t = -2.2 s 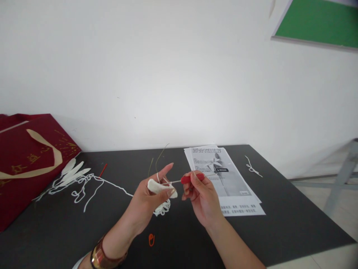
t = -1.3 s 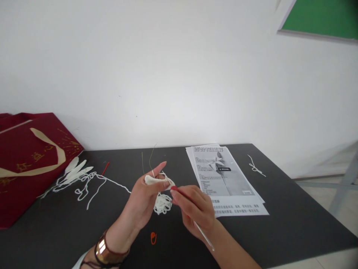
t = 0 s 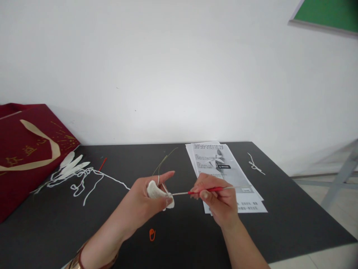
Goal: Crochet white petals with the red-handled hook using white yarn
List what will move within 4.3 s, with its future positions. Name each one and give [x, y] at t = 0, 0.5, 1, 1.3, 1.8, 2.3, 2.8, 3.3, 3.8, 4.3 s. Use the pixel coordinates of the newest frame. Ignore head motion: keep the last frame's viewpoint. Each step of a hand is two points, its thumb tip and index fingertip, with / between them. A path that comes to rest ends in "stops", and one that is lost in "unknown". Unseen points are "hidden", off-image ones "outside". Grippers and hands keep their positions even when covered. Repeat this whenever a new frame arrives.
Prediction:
red-handled crochet hook: [206, 191] [184, 208] [182, 199] [187, 195] [182, 199] [208, 191] [199, 177] [193, 174] [189, 197] [197, 185]
white crocheted petal with wire: [160, 194] [159, 182] [160, 181] [159, 181] [161, 179] [162, 184] [164, 188] [166, 184] [164, 178] [160, 182]
left hand: [175, 196]/[178, 186] [170, 179]/[165, 162] [171, 178]/[166, 161] [171, 178]/[164, 156] [171, 176]/[161, 152] [173, 186]/[172, 158] [174, 191]/[175, 162] [173, 181]/[171, 159] [172, 174]/[163, 153] [166, 183]/[168, 153]
right hand: [200, 192]/[194, 192] [180, 212]/[171, 205] [179, 207]/[172, 198] [189, 202]/[178, 195] [180, 207]/[171, 198] [200, 190]/[196, 189] [200, 169]/[196, 175] [194, 168]/[188, 170] [182, 194]/[176, 183] [192, 184]/[188, 182]

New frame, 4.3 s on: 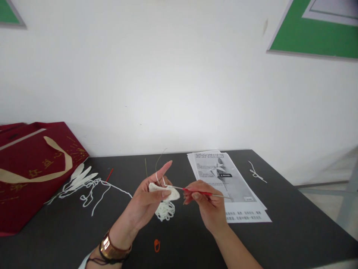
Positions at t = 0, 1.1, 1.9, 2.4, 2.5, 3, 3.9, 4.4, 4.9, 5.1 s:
red-handled crochet hook: [197, 192] [206, 198] [206, 196] [193, 183] [193, 183] [192, 184] [202, 188] [205, 192] [196, 185] [190, 185]
white crocheted petal with wire: [164, 191] [163, 208] [162, 216] [168, 191] [168, 191] [169, 191] [163, 191] [161, 199] [165, 199] [170, 195]
left hand: [169, 190]/[170, 163] [163, 214]/[181, 182] [166, 223]/[184, 191] [177, 191]/[180, 174] [178, 191]/[180, 175] [179, 187]/[173, 167] [170, 194]/[176, 170] [164, 204]/[178, 179] [176, 203]/[182, 181] [180, 196]/[182, 176]
right hand: [192, 192]/[189, 190] [205, 199]/[201, 199] [207, 196]/[202, 197] [194, 178]/[189, 180] [194, 178]/[189, 180] [190, 180]/[187, 180] [198, 188]/[194, 187] [202, 191]/[198, 192] [196, 180]/[193, 183] [191, 179]/[187, 181]

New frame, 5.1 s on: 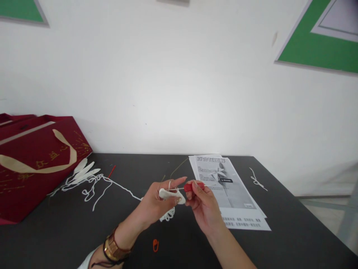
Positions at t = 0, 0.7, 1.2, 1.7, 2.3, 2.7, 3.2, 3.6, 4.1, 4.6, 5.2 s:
red-handled crochet hook: [192, 187] [193, 187] [195, 190] [200, 188] [200, 191] [201, 192] [196, 191] [193, 187] [195, 185] [191, 203] [196, 184]
white crocheted petal with wire: [172, 195] [173, 194] [173, 196] [177, 194] [177, 194] [178, 191] [174, 189] [172, 190] [169, 188] [169, 189] [170, 192]
left hand: [183, 198]/[185, 178] [185, 192]/[183, 175] [170, 178]/[179, 176] [168, 184]/[183, 181] [173, 187]/[184, 181] [180, 190]/[186, 178] [180, 188]/[179, 173] [179, 186]/[176, 171] [177, 186]/[176, 168] [176, 185]/[171, 169] [179, 193]/[178, 174]
right hand: [194, 182]/[189, 183] [185, 188]/[185, 183] [182, 192]/[185, 188] [189, 189]/[192, 186] [189, 189]/[192, 189] [190, 190]/[193, 189] [189, 190]/[187, 187] [191, 184]/[187, 183] [195, 181]/[190, 182] [185, 198]/[180, 189] [197, 181]/[191, 184]

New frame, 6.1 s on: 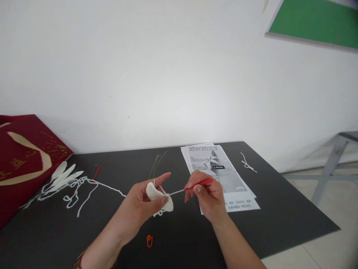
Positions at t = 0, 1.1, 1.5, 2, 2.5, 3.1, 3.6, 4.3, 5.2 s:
red-handled crochet hook: [199, 185] [187, 197] [174, 201] [193, 196] [202, 184] [188, 177] [183, 201] [195, 188] [199, 194]
white crocheted petal with wire: [159, 197] [155, 183] [153, 182] [156, 183] [160, 196] [160, 188] [160, 184] [154, 189] [152, 206]
left hand: [171, 195]/[171, 175] [162, 179]/[153, 160] [161, 179]/[146, 156] [165, 182]/[158, 157] [169, 199]/[170, 169] [167, 186]/[165, 167] [167, 182]/[160, 162] [159, 191]/[164, 163] [152, 213]/[172, 181]
right hand: [195, 186]/[189, 188] [179, 197]/[171, 191] [175, 211]/[162, 199] [185, 195]/[178, 190] [199, 179]/[193, 185] [188, 171]/[182, 174] [176, 196]/[169, 187] [190, 188]/[185, 187] [196, 195]/[190, 195]

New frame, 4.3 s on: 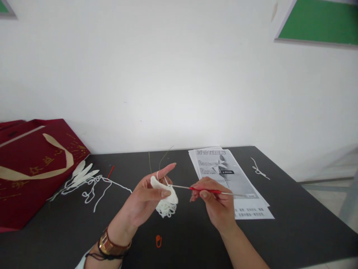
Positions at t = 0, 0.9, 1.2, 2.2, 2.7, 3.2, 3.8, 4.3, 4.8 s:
red-handled crochet hook: [205, 191] [209, 196] [210, 200] [211, 198] [210, 196] [208, 195] [205, 194] [201, 189] [200, 190]
white crocheted petal with wire: [164, 190] [163, 206] [163, 204] [165, 206] [166, 201] [165, 204] [164, 200] [165, 193] [162, 189]
left hand: [170, 192]/[174, 165] [163, 212]/[181, 183] [164, 210]/[182, 182] [168, 212]/[184, 185] [178, 206]/[183, 177] [177, 210]/[182, 177] [177, 203]/[178, 170] [179, 190]/[170, 161] [175, 186]/[163, 163]
right hand: [200, 191]/[195, 189] [206, 197]/[200, 197] [204, 203]/[199, 201] [207, 201]/[202, 199] [206, 198]/[201, 196] [206, 197]/[200, 195] [202, 195]/[198, 192] [197, 183]/[193, 183] [197, 186]/[193, 183]

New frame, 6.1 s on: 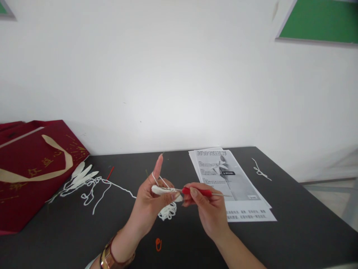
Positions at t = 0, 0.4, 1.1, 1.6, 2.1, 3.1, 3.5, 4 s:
red-handled crochet hook: [196, 192] [196, 191] [195, 208] [204, 205] [206, 202] [203, 189] [196, 185] [190, 210]
white crocheted petal with wire: [167, 192] [167, 191] [163, 188] [160, 189] [159, 189] [160, 198] [166, 192] [166, 186]
left hand: [178, 190]/[158, 157] [179, 187]/[161, 160] [174, 193]/[169, 160] [169, 192]/[163, 158] [166, 199]/[169, 162] [172, 202]/[173, 173] [177, 193]/[175, 170] [176, 187]/[170, 164]
right hand: [192, 190]/[188, 187] [190, 190]/[186, 186] [189, 206]/[184, 200] [199, 205]/[194, 198] [203, 203]/[198, 198] [203, 185]/[199, 186] [196, 180]/[191, 180] [187, 207]/[178, 198]

